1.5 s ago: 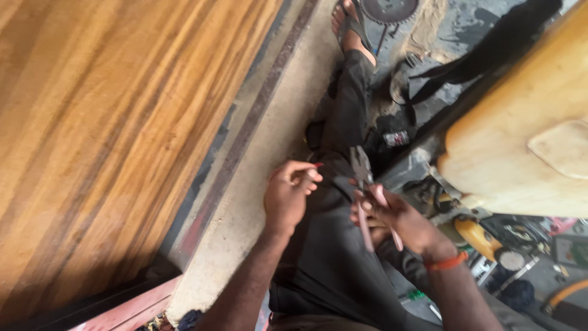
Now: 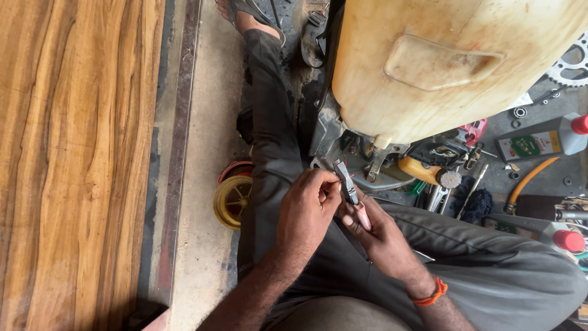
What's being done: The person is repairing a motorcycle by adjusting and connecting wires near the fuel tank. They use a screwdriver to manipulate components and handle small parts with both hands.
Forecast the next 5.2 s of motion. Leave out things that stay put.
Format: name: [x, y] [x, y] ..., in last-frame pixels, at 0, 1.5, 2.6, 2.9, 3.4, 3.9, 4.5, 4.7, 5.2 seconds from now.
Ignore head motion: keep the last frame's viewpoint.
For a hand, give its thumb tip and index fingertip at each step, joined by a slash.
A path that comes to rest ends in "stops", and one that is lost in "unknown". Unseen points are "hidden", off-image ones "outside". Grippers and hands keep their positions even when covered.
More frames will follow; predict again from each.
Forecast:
pliers with pink handles: [351, 191] [353, 194] [386, 296] [416, 300] [499, 291] [479, 205] [470, 183] stops
short red wire: [324, 191] [325, 193] [350, 237] [341, 233] [327, 227] [352, 225] [380, 215] [381, 208] [383, 207]
left hand: [337, 187]/[333, 181] [344, 190]/[340, 190] [334, 222]/[329, 246] [376, 325]/outside [297, 186]/[289, 211] [328, 189]/[319, 210] [364, 185]/[354, 201] [368, 178]/[358, 193] [360, 200]/[350, 203]
right hand: [344, 221]/[346, 184] [343, 218]/[351, 180] [380, 307]/[380, 299] outside [543, 258]/[509, 261] [535, 171]/[531, 176] [422, 205]/[422, 193] [390, 213]/[386, 209] [410, 216]/[414, 211]

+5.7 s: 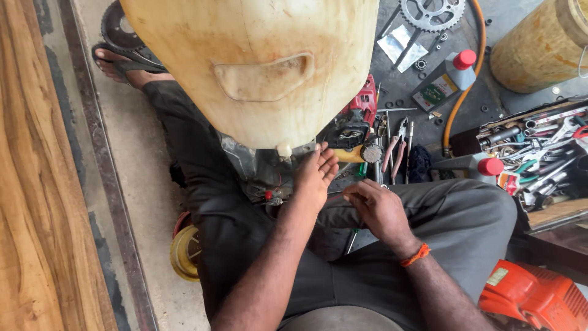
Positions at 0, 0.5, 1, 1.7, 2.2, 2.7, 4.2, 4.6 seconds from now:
short red wire: [335, 193] [341, 191] [339, 189] [338, 155] [343, 152] [343, 152] [342, 161] [343, 159]
left hand: [318, 149]/[326, 147] [324, 144]/[331, 142] [322, 150]/[333, 147] [340, 148]/[345, 149] stops
right hand: [348, 199]/[347, 193] [348, 193]/[347, 187] [346, 192]/[345, 186] [342, 157]/[343, 150] [342, 147]/[346, 144] [349, 145]/[347, 146] [342, 147]/[345, 142] [340, 147]/[343, 141]

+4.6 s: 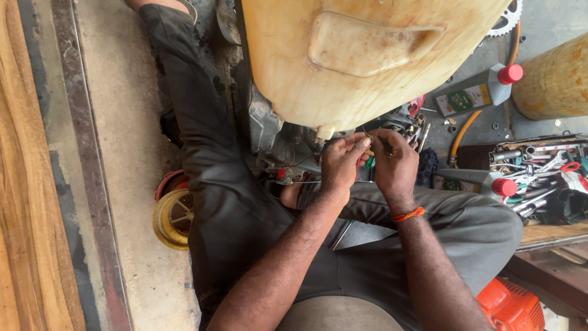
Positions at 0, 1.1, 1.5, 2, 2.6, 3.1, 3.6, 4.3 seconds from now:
short red wire: [369, 151] [371, 143] [369, 141] [366, 143] [361, 142] [357, 142] [356, 142] [358, 146]
left hand: [366, 140]/[368, 139] [368, 139]/[370, 137] [366, 140]/[366, 135] [363, 144]/[358, 137] [360, 146]/[355, 146] [352, 149]/[354, 137] [346, 154]/[349, 136] [356, 144]/[355, 138]
right hand: [372, 138]/[375, 132] [374, 142]/[378, 137] [375, 138]/[374, 138] [372, 139]/[363, 143] [365, 139]/[361, 140] [361, 140]/[357, 146] stops

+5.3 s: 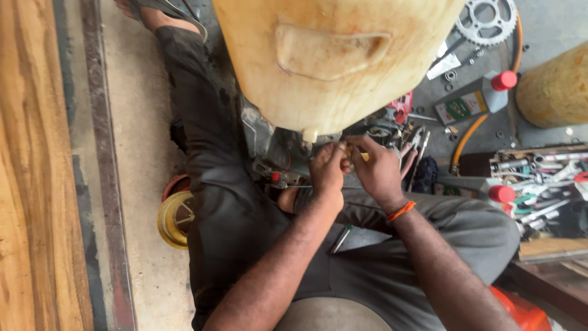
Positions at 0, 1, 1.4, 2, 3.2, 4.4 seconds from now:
short red wire: [348, 149] [354, 153] [353, 151] [350, 164] [353, 169] [357, 158]
right hand: [350, 150]/[350, 142] [360, 147]/[357, 141] [352, 143]/[355, 142] [354, 141]/[355, 140] [357, 143]/[349, 142] [359, 158]/[357, 158]

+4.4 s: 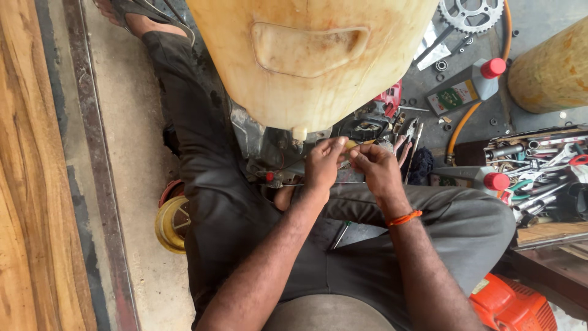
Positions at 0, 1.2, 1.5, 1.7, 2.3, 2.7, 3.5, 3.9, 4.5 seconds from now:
short red wire: [350, 153] [350, 154] [348, 154] [348, 157] [347, 141] [348, 144] [344, 151] [339, 174] [338, 154]
left hand: [342, 139]/[347, 139] [344, 141]/[348, 145] [342, 136]/[351, 139] [340, 141]/[347, 139] [344, 137]/[349, 133] [345, 140]/[350, 137] [340, 148]/[341, 134] [341, 144]/[337, 133] [336, 147]/[333, 139]
right hand: [352, 153]/[350, 153] [365, 160]/[366, 144] [356, 159]/[352, 152] [356, 154]/[356, 148] [351, 140]/[352, 134] [352, 144]/[345, 144] [350, 145]/[343, 148] [346, 146]/[340, 150] [340, 150]/[339, 152]

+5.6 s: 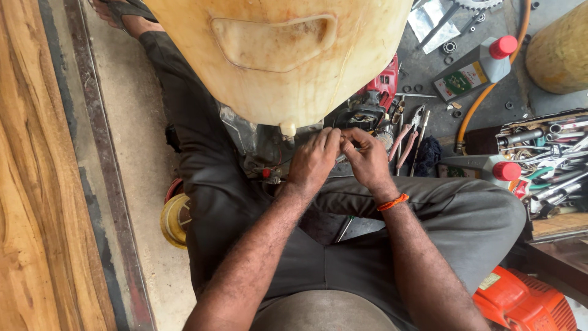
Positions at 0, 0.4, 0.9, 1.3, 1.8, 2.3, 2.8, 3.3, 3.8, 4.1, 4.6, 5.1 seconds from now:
left hand: [338, 141]/[333, 130] [332, 142]/[328, 129] [328, 143]/[335, 125] [332, 141]/[336, 124] [341, 142]/[340, 123] [340, 139]/[342, 125] [339, 137]/[340, 124] [340, 141]/[343, 128] [340, 138]/[342, 128] [342, 134]/[342, 123] stops
right hand: [341, 141]/[340, 136] [341, 143]/[340, 139] [343, 142]/[343, 139] [349, 132]/[347, 132] [351, 132]/[348, 134] [355, 133]/[349, 134] [349, 134]/[352, 132] [344, 130]/[346, 124] [353, 130]/[351, 124] [355, 134]/[356, 128] [347, 136]/[350, 131] [352, 132]/[351, 129]

